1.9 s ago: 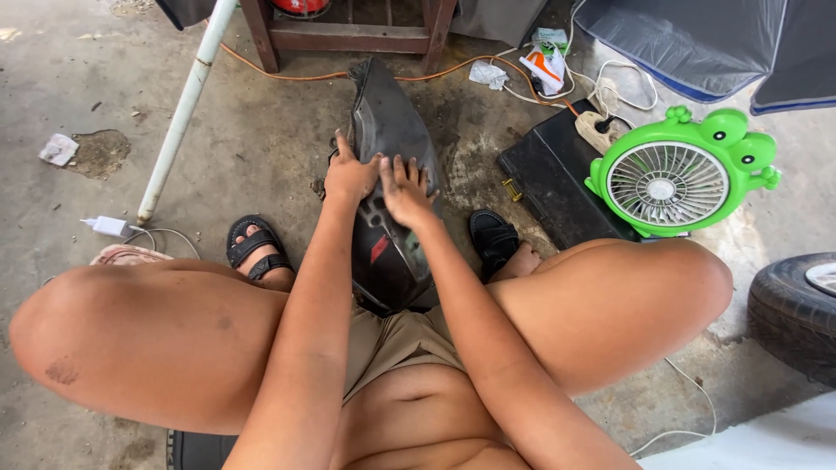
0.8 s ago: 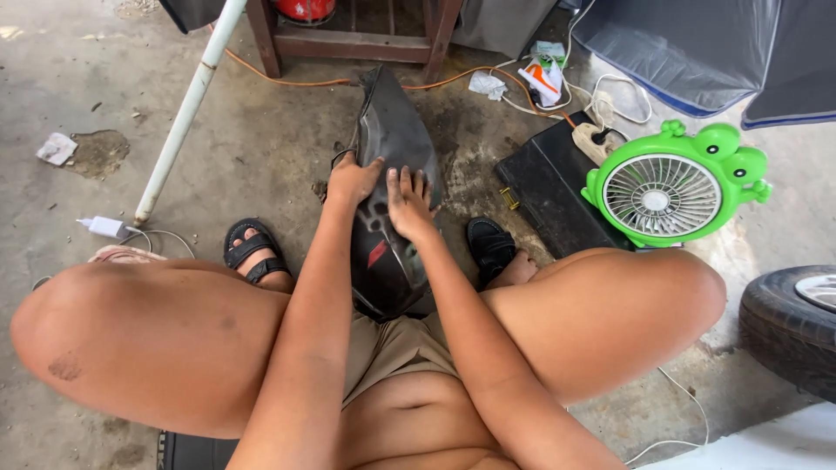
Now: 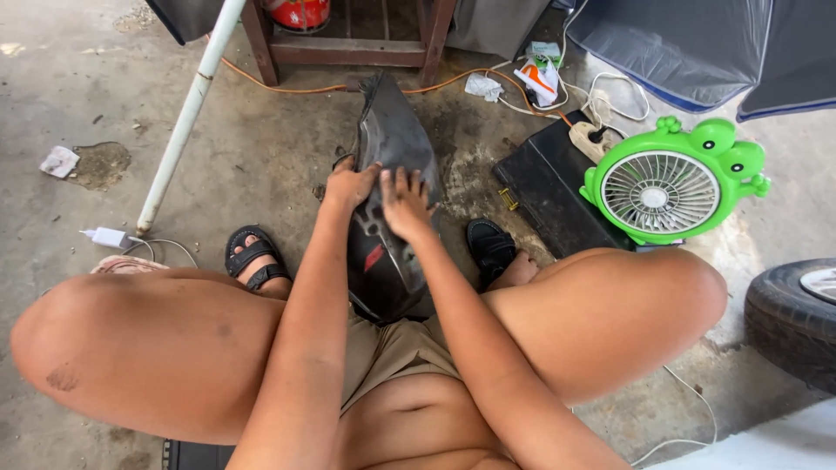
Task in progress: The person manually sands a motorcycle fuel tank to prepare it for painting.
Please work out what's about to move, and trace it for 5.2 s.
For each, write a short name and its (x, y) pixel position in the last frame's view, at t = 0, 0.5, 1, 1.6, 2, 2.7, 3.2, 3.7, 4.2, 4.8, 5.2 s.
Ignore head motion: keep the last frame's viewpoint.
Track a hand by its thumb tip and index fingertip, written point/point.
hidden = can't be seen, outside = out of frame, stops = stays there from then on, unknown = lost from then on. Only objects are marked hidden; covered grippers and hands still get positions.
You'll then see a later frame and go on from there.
left hand: (375, 165)/(350, 161) (371, 159)/(346, 154) (373, 161)/(348, 157) (369, 160)/(343, 160) (370, 163)/(347, 162) (374, 160)/(347, 161) (364, 159)/(338, 163) (366, 156)/(344, 164) (359, 159)/(340, 165) (353, 158)/(329, 164) (353, 155)/(332, 161)
right hand: (383, 166)/(401, 168) (389, 165)/(406, 164) (385, 165)/(403, 166) (374, 167)/(393, 167) (377, 169)/(398, 168) (373, 181)/(392, 176) (367, 187)/(391, 179) (367, 188)/(392, 177) (369, 202)/(388, 182) unknown

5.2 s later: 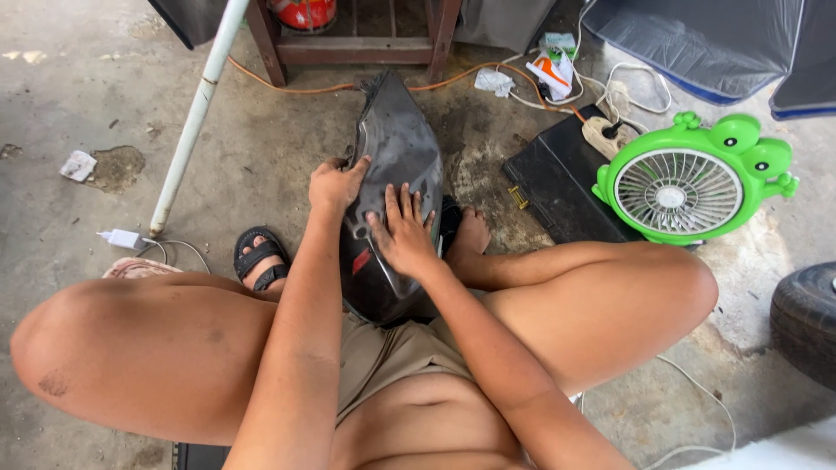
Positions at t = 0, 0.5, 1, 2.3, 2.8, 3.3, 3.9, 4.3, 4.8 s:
left hand: (365, 159)/(344, 166) (363, 159)/(346, 156) (366, 170)/(364, 160) (373, 171)/(368, 157) (376, 167)/(369, 156) (378, 168)/(372, 158) (374, 164)/(369, 154) (372, 163)/(370, 149) (362, 156)/(342, 149)
right hand: (370, 212)/(390, 185) (388, 236)/(405, 199) (379, 238)/(391, 188) (376, 246)/(387, 201) (382, 237)/(388, 193) (387, 226)/(386, 187) (401, 192)/(407, 167) (393, 199)/(393, 169) (394, 198)/(390, 166)

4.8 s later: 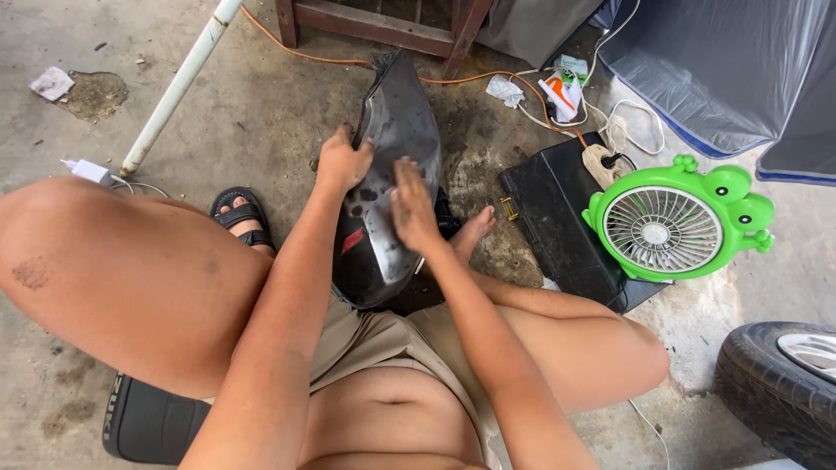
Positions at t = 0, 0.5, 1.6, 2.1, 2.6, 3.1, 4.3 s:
left hand: (368, 141)/(348, 131) (373, 148)/(348, 132) (378, 152)/(349, 137) stops
right hand: (395, 189)/(396, 156) (376, 200)/(388, 164) (395, 185)/(403, 160) (382, 204)/(388, 170) (374, 207)/(388, 168) (375, 211)/(386, 174) (402, 190)/(412, 164)

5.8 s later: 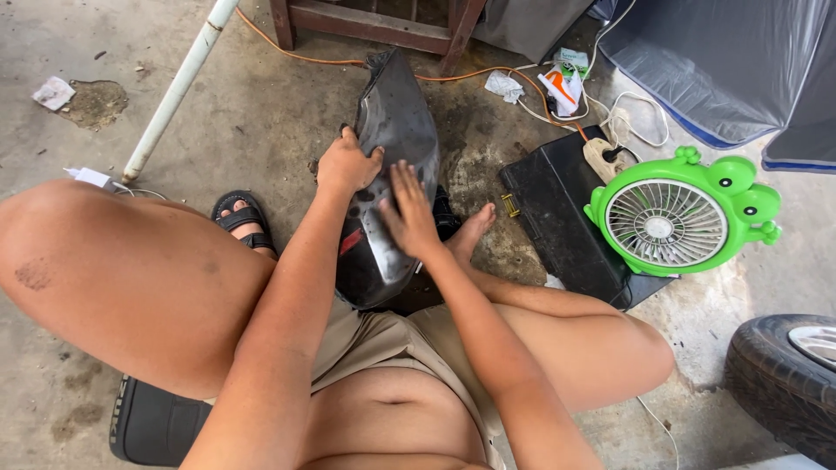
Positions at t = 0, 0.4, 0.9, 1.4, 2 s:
right hand: (381, 200)/(391, 161) (367, 230)/(385, 189) (356, 241)/(379, 193) (362, 240)/(388, 194) (365, 229)/(376, 184)

